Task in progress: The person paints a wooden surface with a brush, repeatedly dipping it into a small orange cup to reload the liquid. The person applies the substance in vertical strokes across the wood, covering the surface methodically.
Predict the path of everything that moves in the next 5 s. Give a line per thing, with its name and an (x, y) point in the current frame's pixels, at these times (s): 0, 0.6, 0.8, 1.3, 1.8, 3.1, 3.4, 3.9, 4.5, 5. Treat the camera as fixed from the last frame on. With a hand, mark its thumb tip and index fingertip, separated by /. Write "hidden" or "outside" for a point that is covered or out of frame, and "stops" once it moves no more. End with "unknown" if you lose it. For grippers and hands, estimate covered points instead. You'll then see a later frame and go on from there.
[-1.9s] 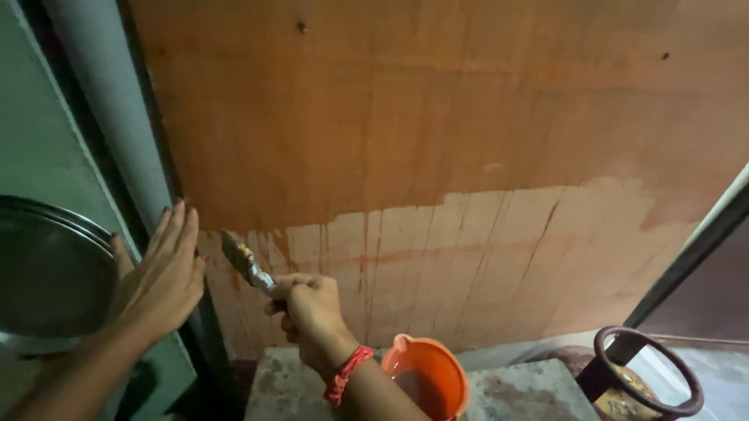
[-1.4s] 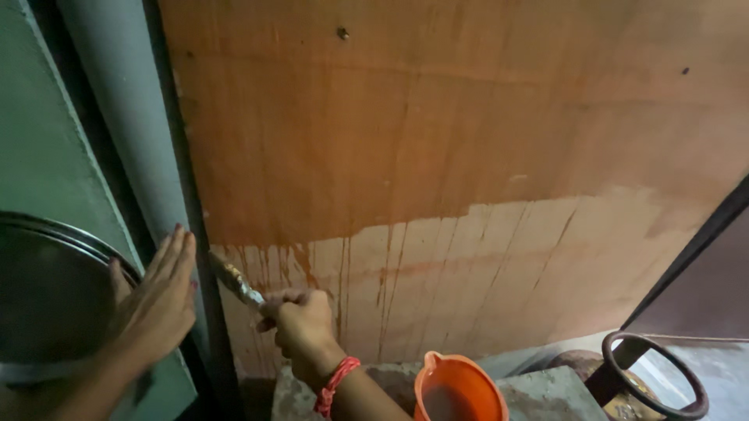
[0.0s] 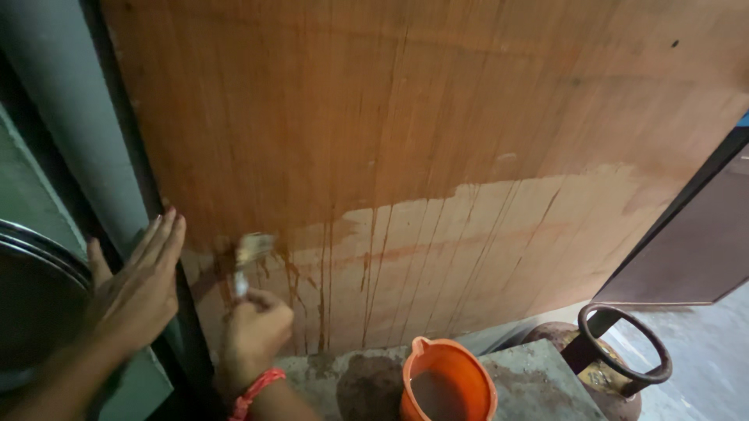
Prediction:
small paintbrush: (243, 275) (354, 238) (403, 236) (363, 240) (537, 211) (521, 190) (532, 196) (624, 179) (574, 195) (635, 180)
left hand: (166, 276)/(177, 215) (205, 265)/(214, 215) (229, 256)/(243, 208) (312, 242)/(328, 196) (420, 225)/(431, 181) (465, 198)/(473, 159) (491, 205)/(499, 160) (536, 190)/(546, 151) (543, 182)/(549, 146) (578, 176)/(584, 144)
right hand: (249, 305)/(242, 292) (371, 259)/(364, 249) (398, 258)/(398, 249) (390, 250)/(381, 250) (538, 224)/(534, 219) (520, 209)/(517, 201) (543, 207)/(537, 204) (625, 195)/(619, 191) (584, 202)/(577, 198) (643, 194)/(634, 188)

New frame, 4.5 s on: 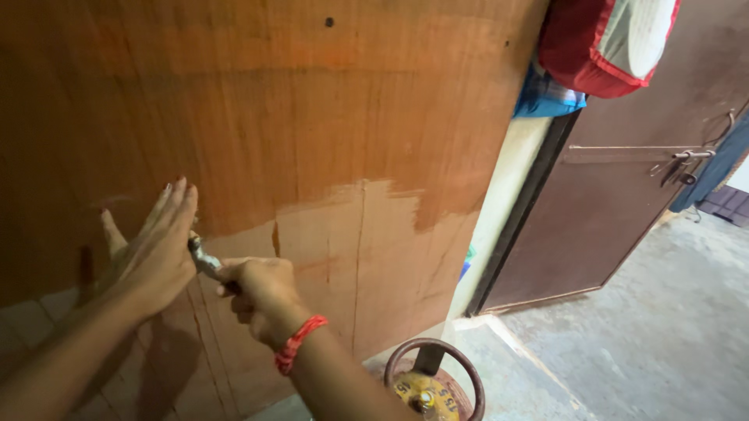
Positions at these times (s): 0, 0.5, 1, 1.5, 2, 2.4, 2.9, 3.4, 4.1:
small paintbrush: (205, 261) (374, 203) (372, 213) (308, 260) (441, 202) (397, 215) (440, 197) (351, 233) (393, 202)
left hand: (183, 239)/(187, 182) (269, 214)/(270, 167) (293, 220)/(292, 170) (296, 206)/(295, 161) (312, 206)/(311, 160) (352, 200)/(346, 164) (352, 219)/(347, 172) (292, 220)/(281, 172) (308, 217)/(303, 171)
right hand: (225, 268)/(219, 263) (384, 221)/(378, 213) (369, 234)/(366, 228) (329, 266)/(316, 262) (438, 220)/(435, 212) (404, 239)/(397, 230) (445, 218)/(439, 212) (383, 236)/(373, 232) (400, 220)/(395, 213)

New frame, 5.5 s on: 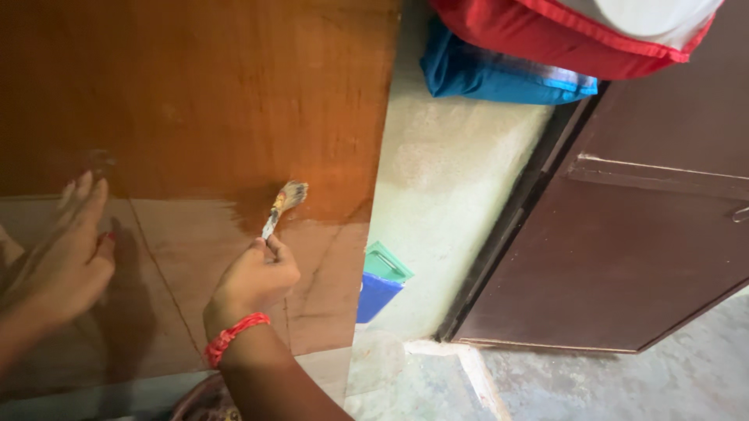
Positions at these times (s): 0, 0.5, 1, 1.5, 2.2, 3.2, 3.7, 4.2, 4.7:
small paintbrush: (274, 218) (81, 219) (144, 224) (83, 231) (260, 240) outside hidden hidden hidden
left hand: (106, 235)/(92, 177) outside outside outside outside outside outside outside outside
right hand: (260, 243)/(265, 235) (93, 244)/(95, 233) (167, 247)/(160, 241) (66, 266)/(63, 253) (259, 261)/(250, 259) outside unknown

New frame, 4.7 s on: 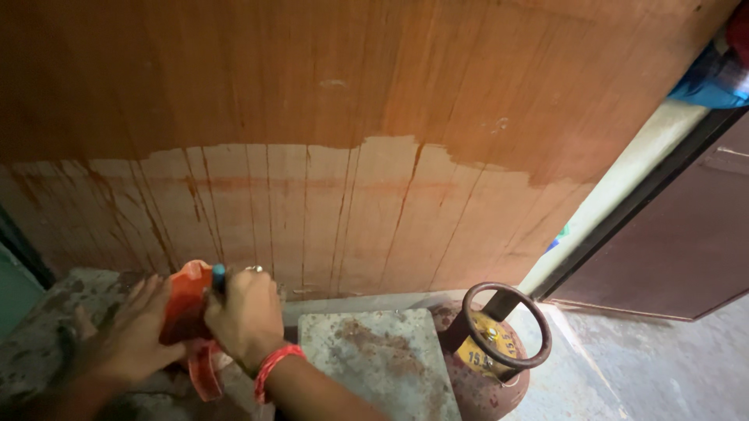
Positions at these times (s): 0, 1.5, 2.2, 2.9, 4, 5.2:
small paintbrush: (220, 278) (477, 137) (480, 151) (506, 168) (542, 195) (494, 186)
left hand: (203, 347)/(158, 281) (428, 166)/(435, 124) (447, 141)/(435, 112) (440, 146)/(427, 131) (487, 189)/(475, 175) (408, 161)/(392, 152)
right hand: (213, 294)/(220, 287) (497, 141)/(491, 141) (490, 159)/(486, 164) (501, 181)/(497, 176) (540, 211)/(537, 204) (484, 198)/(483, 192)

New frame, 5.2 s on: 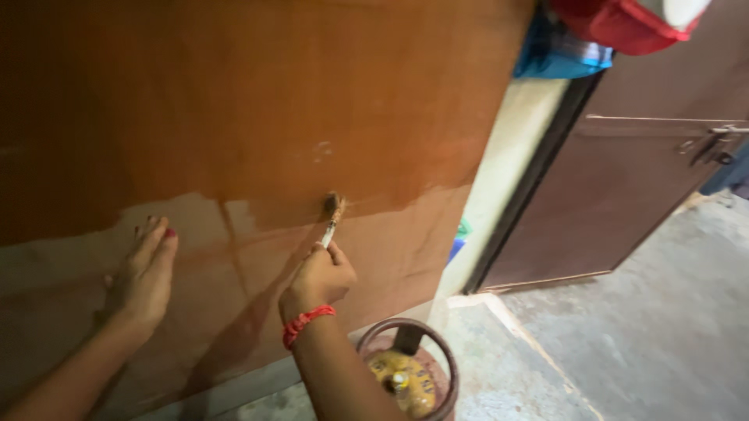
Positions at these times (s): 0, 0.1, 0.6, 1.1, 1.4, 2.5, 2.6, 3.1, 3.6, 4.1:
small paintbrush: (331, 227) (286, 232) (39, 278) (272, 223) (68, 259) (87, 278) (48, 303) (232, 248) outside outside
left hand: (171, 234)/(162, 217) (131, 241)/(127, 224) (2, 278)/(14, 257) outside/(4, 243) outside outside/(15, 246) (3, 268)/(20, 250) outside outside outside
right hand: (319, 248)/(320, 237) (271, 249)/(274, 236) (68, 300)/(62, 291) (257, 246)/(260, 235) (77, 290)/(63, 276) (91, 308)/(82, 296) (86, 319)/(79, 312) (226, 266)/(214, 265) outside outside

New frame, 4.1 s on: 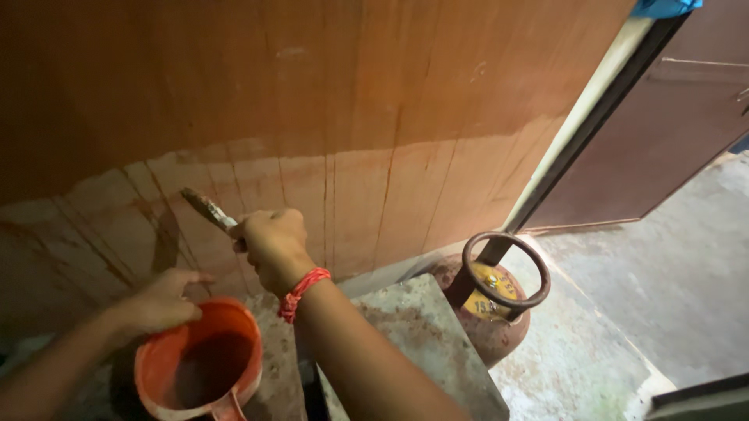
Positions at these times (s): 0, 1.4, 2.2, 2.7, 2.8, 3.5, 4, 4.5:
small paintbrush: (220, 216) (433, 259) (389, 214) (361, 181) (356, 179) (244, 184) (250, 174) (196, 184)
orange plastic cup: (200, 360) (400, 323) (418, 343) stops
left hand: (195, 317)/(216, 285) (366, 332)/(361, 328) (309, 217)/(297, 210) (257, 164)/(247, 151) (240, 160)/(230, 148) (149, 154)/(135, 144) (135, 160)/(126, 157) (47, 165)/(51, 156)
right hand: (238, 227)/(234, 231) (450, 267)/(444, 272) (404, 234)/(391, 228) (356, 203)/(354, 192) (348, 204)/(349, 196) (232, 206)/(234, 196) (276, 191)/(265, 187) (189, 209)/(185, 198)

